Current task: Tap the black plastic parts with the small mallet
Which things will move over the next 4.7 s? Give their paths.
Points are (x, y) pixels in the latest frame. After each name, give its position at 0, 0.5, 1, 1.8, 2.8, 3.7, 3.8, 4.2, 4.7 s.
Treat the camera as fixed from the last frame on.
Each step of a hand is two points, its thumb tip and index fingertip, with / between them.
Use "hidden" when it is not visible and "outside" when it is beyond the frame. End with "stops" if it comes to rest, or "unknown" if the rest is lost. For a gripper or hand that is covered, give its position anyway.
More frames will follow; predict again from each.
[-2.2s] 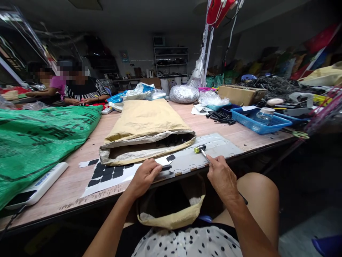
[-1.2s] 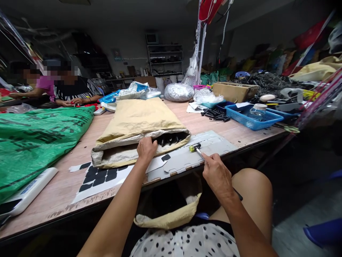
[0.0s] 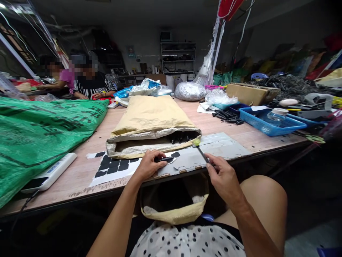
small mallet with yellow head: (206, 158) (173, 166) (181, 165) (214, 158) (214, 158) (216, 159) (215, 157) (216, 159) (180, 162)
black plastic part: hidden hidden hidden hidden hidden (169, 154) (167, 155) (165, 159) (164, 160)
left hand: (166, 162)/(166, 159) (166, 162)/(166, 161) (166, 162)/(166, 159) (163, 155)/(165, 157) (177, 151)/(179, 152) (172, 157)/(171, 155) (169, 158)/(169, 157) (166, 161)/(165, 159) (167, 163)/(166, 160)
right hand: (209, 164)/(204, 155) (182, 172)/(171, 161) (188, 171)/(178, 160) (218, 163)/(214, 156) (219, 163)/(213, 155) (219, 164)/(213, 155) (219, 164)/(213, 155) (216, 162)/(213, 153) (185, 170)/(177, 157)

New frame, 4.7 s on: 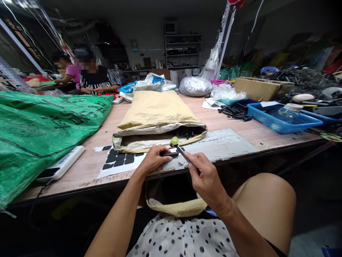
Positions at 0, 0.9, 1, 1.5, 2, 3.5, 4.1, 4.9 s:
small mallet with yellow head: (186, 157) (206, 155) (209, 155) (181, 161) (192, 154) (223, 152) stops
left hand: (172, 157)/(171, 154) (171, 157)/(170, 154) (170, 156)/(169, 153) (171, 157)/(169, 154) (171, 155)/(170, 155) (169, 157)/(169, 153) (169, 152)/(169, 157) (185, 198)/(188, 196)
right hand: (191, 165)/(183, 152) (209, 159)/(202, 149) (211, 159)/(205, 149) (189, 167)/(179, 158) (196, 158)/(187, 146) (226, 155)/(222, 148) stops

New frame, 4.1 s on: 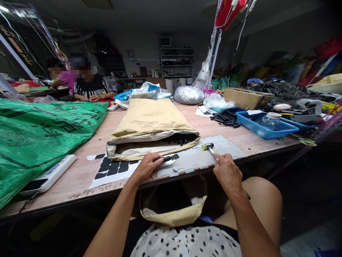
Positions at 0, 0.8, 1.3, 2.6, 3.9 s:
small mallet with yellow head: (215, 157) (215, 157) (216, 156) (206, 157) (195, 162)
left hand: (164, 159)/(164, 164) (180, 206)/(183, 204) (181, 135)/(177, 138) (167, 163)/(167, 160) (166, 159)/(167, 163)
right hand: (219, 161)/(214, 154) (218, 161)/(214, 154) (219, 161)/(214, 154) (207, 162)/(205, 153) (198, 167)/(192, 157)

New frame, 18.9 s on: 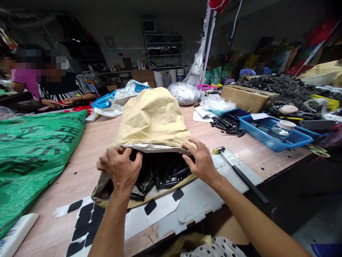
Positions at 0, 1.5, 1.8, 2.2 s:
left hand: (139, 150)/(134, 153) (131, 148)/(133, 145) (154, 168)/(150, 173) (155, 177)/(153, 178)
right hand: (185, 155)/(183, 144) (187, 152)/(186, 141) (216, 160)/(218, 153) (234, 169)/(235, 167)

